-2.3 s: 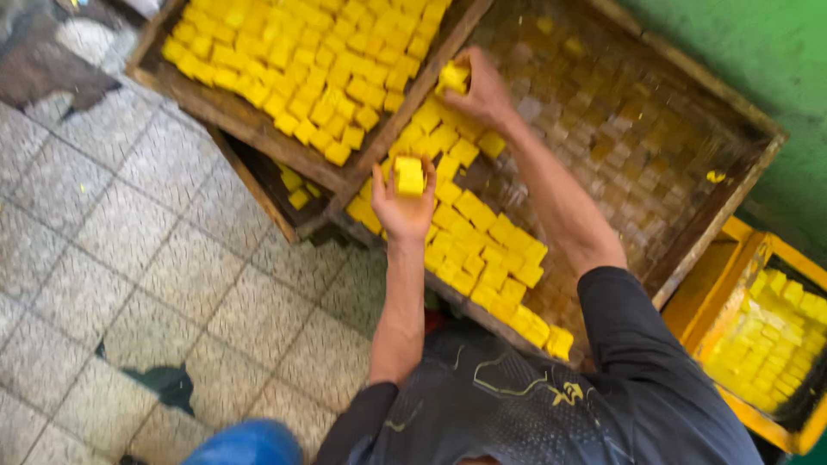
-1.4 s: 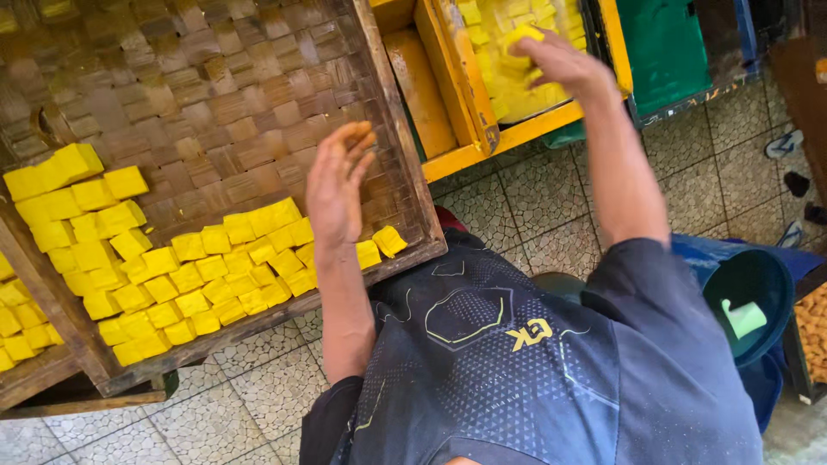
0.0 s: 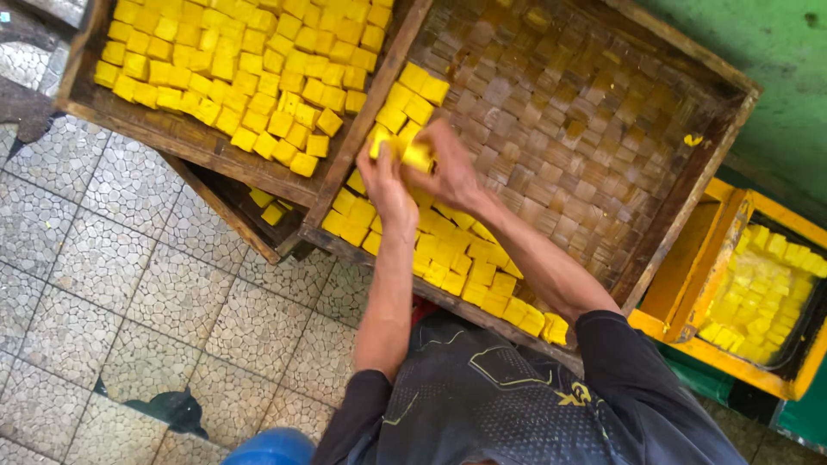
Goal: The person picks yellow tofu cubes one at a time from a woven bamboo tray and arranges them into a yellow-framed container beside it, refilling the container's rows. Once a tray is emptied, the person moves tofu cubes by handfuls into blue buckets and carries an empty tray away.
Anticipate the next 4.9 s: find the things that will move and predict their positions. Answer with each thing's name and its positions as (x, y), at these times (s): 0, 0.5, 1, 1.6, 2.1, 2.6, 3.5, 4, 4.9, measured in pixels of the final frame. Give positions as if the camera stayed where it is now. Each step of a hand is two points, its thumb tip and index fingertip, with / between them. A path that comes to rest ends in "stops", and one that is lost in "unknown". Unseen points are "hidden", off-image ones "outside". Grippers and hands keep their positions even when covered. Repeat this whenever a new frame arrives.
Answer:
stack of yellow tofu cubes: (385, 143) (394, 192) (403, 196) (713, 302) (709, 337) (718, 323) hidden hidden hidden
yellow tofu cube: (425, 84) (414, 75) (431, 189) hidden hidden hidden hidden hidden hidden
stack of yellow tofu cubes: hidden hidden hidden hidden hidden hidden hidden (516, 246) (425, 235)
left hand: (380, 150)/(378, 137) (371, 180)/(389, 159) (368, 195)/(395, 170) (624, 303)/(636, 286) (562, 299)/(568, 285) (509, 274)/(512, 260) (477, 270)/(477, 258) (462, 219)/(485, 190) (389, 221)/(409, 208)
right hand: (408, 164)/(417, 139) (413, 74)/(428, 63) (432, 206)/(429, 170) (742, 310)/(700, 277) (692, 351)/(714, 336) (715, 331)/(725, 311) (751, 295)/(750, 282) (512, 240)/(519, 224) (454, 167)/(465, 150)

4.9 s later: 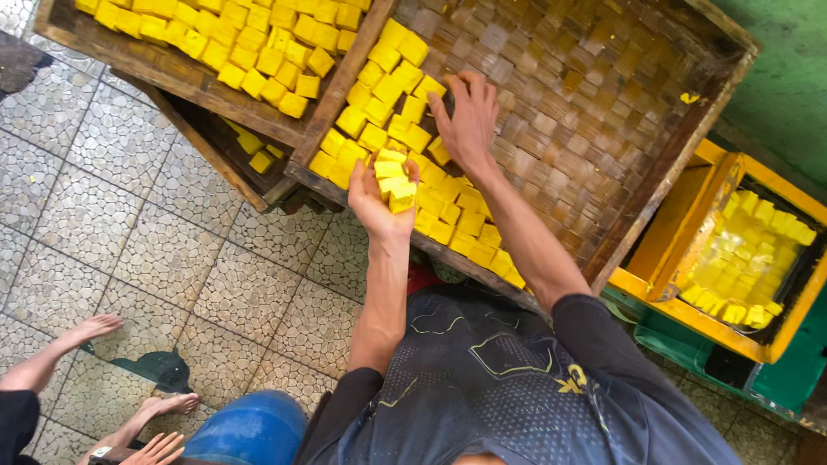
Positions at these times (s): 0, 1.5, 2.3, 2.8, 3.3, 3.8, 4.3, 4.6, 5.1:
stack of yellow tofu cubes: (394, 181) (735, 279) hidden hidden hidden hidden hidden hidden hidden
pair of yellow tofu cubes: (404, 41) (404, 41) (404, 41) (378, 41) (787, 229) outside (814, 271) (812, 270) hidden
left hand: (358, 165)/(379, 152) (543, 240)/(546, 216) (408, 193)/(395, 176) (409, 205)/(401, 192) (392, 214)/(386, 207) (765, 282)/(762, 253) (778, 305)/(780, 279) (770, 304)/(768, 269) (609, 247)/(611, 230)
right hand: (426, 113)/(438, 95) (721, 291)/(739, 260) (467, 87)/(476, 67) (370, 37)/(385, 16) (767, 223)/(766, 211) (818, 276)/outside (791, 284)/(793, 265) (797, 285)/(788, 267) (747, 316)/(745, 303)

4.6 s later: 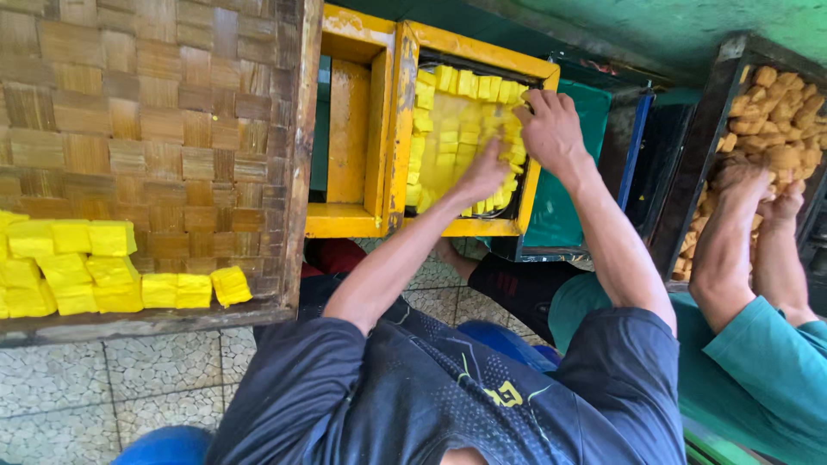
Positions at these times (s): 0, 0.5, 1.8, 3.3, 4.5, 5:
stack of yellow tofu cubes: hidden hidden outside outside (409, 124) hidden
left hand: (506, 160)/(500, 123) (280, 189)/(278, 166) outside outside (242, 188)/(256, 142) outside/(16, 229)
right hand: (523, 131)/(512, 115) (500, 175)/(497, 162) outside outside (399, 125)/(400, 100) (425, 86)/(437, 63)

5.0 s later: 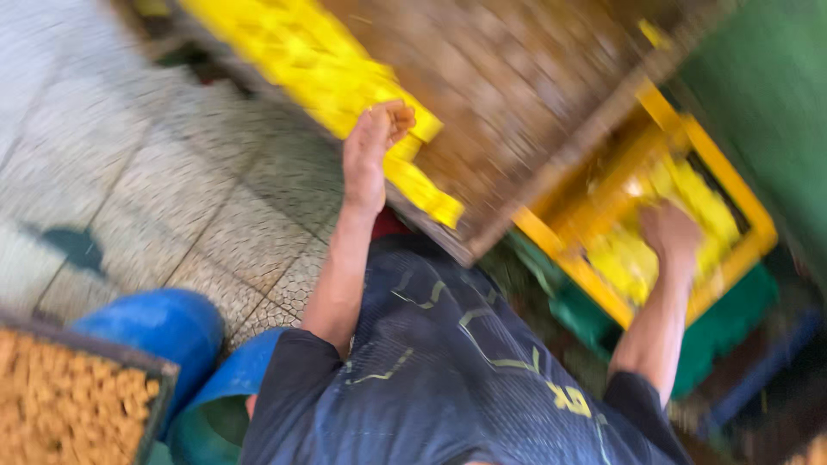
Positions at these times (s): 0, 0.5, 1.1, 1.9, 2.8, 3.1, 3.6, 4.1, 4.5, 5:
pair of yellow tofu cubes: hidden (434, 128) (409, 104) (370, 72) hidden hidden hidden hidden hidden hidden
stack of yellow tofu cubes: hidden hidden (313, 19) (258, 67) (324, 101) (313, 104) (331, 99) (250, 80) (261, 86) (274, 63)
left hand: (378, 115)/(398, 105) (324, 42)/(340, 2) (319, 35)/outside (262, 80)/(240, 54) (324, 110)/(301, 81) (316, 114)/(303, 89) (300, 79)/(317, 70) (222, 69)/(238, 52) (230, 67)/(242, 54) (241, 48)/(257, 28)
right hand: (657, 199)/(676, 190) (431, 131)/(441, 115) (413, 113)/(421, 98) (370, 90)/(385, 50) (572, 129)/(577, 108) (397, 98)/(408, 70) (372, 96)/(378, 74) (345, 86)/(357, 59) (355, 83)/(362, 57) (340, 72)/(353, 44)

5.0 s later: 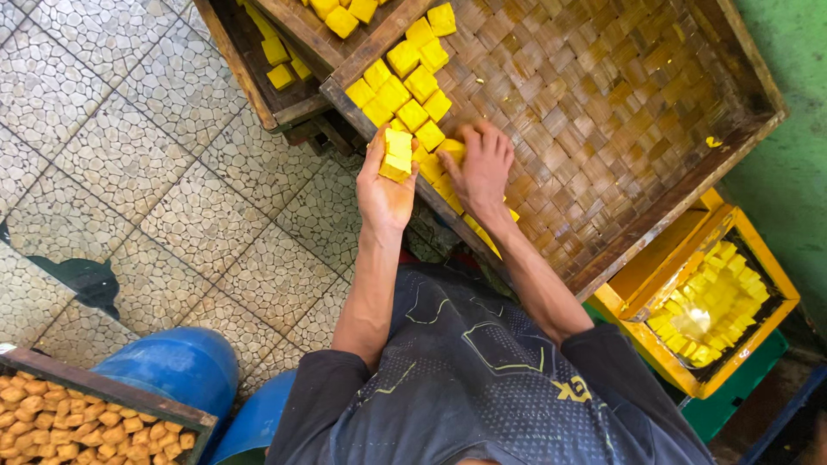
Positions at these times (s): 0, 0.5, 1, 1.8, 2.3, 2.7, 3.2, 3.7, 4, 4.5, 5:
stack of yellow tofu cubes: (397, 154) (391, 149) (407, 126) (643, 251) hidden hidden hidden hidden hidden hidden hidden
stack of yellow tofu cubes: hidden hidden hidden hidden hidden hidden (395, 103) (377, 102) (378, 103) (386, 94) (619, 196)
left hand: (373, 142)/(385, 125) (370, 138)/(381, 121) (384, 120)/(388, 98) (583, 222)/(593, 194) (430, 174)/(429, 160) (425, 134)/(433, 118) (405, 108)/(388, 90) (348, 91)/(368, 79) (352, 95)/(361, 80) (329, 90)/(367, 66) (503, 177)/(516, 149)
right hand: (445, 159)/(462, 139) (426, 108)/(447, 85) (444, 112)/(460, 73) (648, 249)/(648, 231) (687, 265)/(683, 262) (466, 168)/(476, 154) (432, 48)/(448, 32) (441, 18)/(457, 6) (429, 29)/(441, 17) (408, 112)/(407, 75) (635, 203)/(628, 186)

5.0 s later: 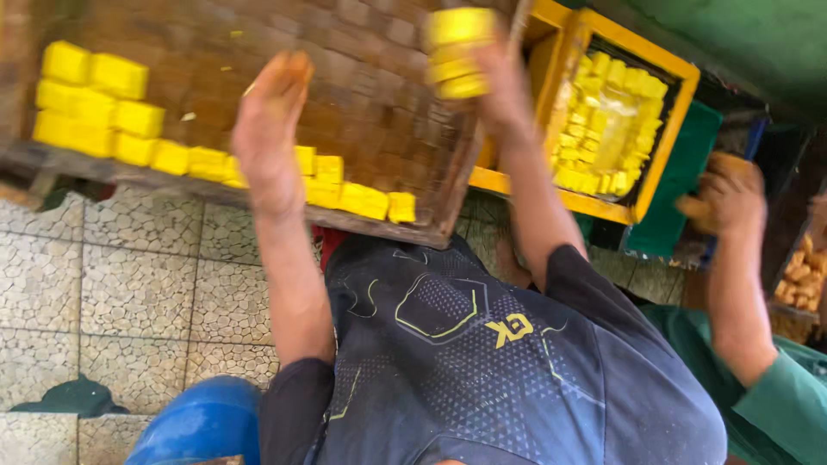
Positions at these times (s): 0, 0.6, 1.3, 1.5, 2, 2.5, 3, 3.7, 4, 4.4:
stack of yellow tofu cubes: (460, 52) (600, 140) hidden hidden hidden hidden hidden hidden hidden hidden
handful of yellow tofu cubes: hidden hidden hidden hidden (73, 111) (115, 158) (89, 114) (267, 146) (249, 162) (162, 186)
yellow tofu cube: hidden hidden hidden hidden hidden (83, 61) (124, 140) (636, 72) hidden hidden
left hand: (267, 110)/(272, 65) (288, 161)/(290, 132) (166, 97)/(164, 66) (163, 107)/(163, 86) (45, 131)/(52, 117) (74, 167)/(70, 139) (99, 126)/(76, 95) (260, 150)/(245, 131) (237, 169)/(220, 150) (128, 197)/(131, 172)
right hand: (477, 51)/(467, 34) (591, 147)/(614, 121) (181, 45)/(180, 32) (120, 29)/outside (94, 111)/(77, 73) (83, 67)/(68, 29) (156, 167)/(92, 99) (628, 81)/(634, 66) (592, 114)/(590, 85) (442, 52)/(433, 28)

